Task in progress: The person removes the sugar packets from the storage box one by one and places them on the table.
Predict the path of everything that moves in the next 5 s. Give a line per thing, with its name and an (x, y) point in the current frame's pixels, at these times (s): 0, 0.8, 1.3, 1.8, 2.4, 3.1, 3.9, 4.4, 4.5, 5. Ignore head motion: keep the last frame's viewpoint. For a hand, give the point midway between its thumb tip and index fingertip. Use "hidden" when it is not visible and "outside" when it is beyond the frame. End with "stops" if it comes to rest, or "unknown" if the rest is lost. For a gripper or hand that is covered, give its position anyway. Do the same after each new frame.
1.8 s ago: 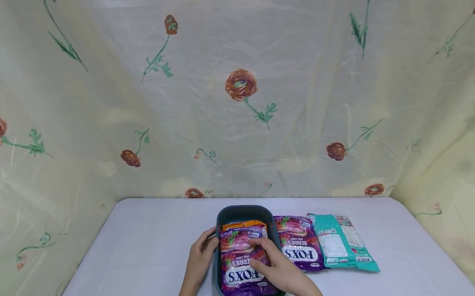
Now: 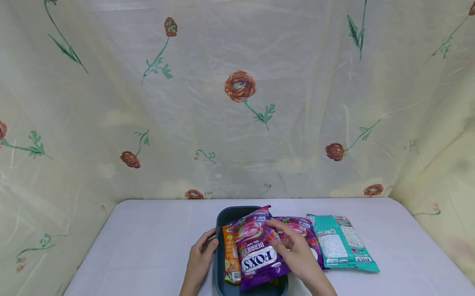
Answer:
purple Fox's berries candy bag: (259, 247) (276, 241) (288, 239) (297, 238) (296, 235) (312, 235) (312, 270) (310, 287) stops
right hand: (275, 223) (289, 217) (299, 214) (308, 212) (314, 209) (323, 211) (331, 234) (329, 260) (330, 263) (326, 272)

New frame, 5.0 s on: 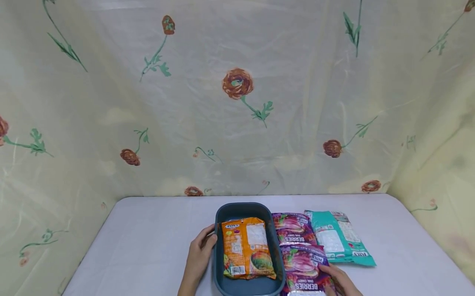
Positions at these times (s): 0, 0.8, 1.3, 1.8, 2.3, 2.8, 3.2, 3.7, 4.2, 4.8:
purple Fox's berries candy bag: (305, 278) (303, 282) (301, 287) stops
right hand: (323, 266) (325, 262) (329, 254) (323, 243) (306, 235) (288, 232) (278, 231) (266, 234) (256, 238) (256, 232)

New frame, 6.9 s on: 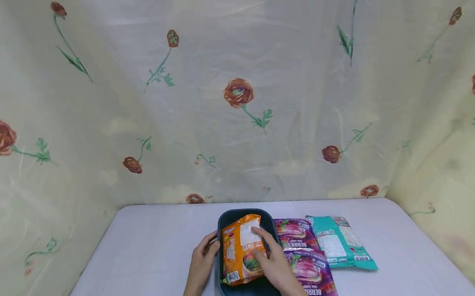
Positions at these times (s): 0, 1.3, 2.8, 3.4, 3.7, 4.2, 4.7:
orange Fox's candy bag: (243, 250) (253, 246) (285, 252) (297, 253) (300, 253) (308, 254) (314, 254)
right hand: (260, 231) (274, 228) (305, 234) (319, 235) (321, 236) (329, 237) (334, 238)

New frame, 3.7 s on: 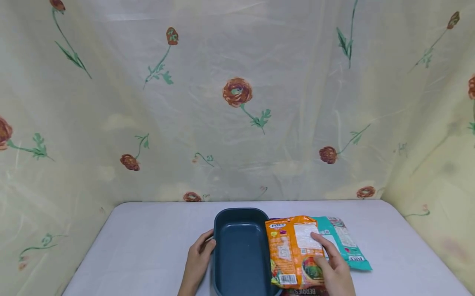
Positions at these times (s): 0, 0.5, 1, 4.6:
orange Fox's candy bag: (295, 252) (303, 253) (309, 253) (347, 280)
right hand: (317, 236) (324, 237) (329, 238) (358, 257)

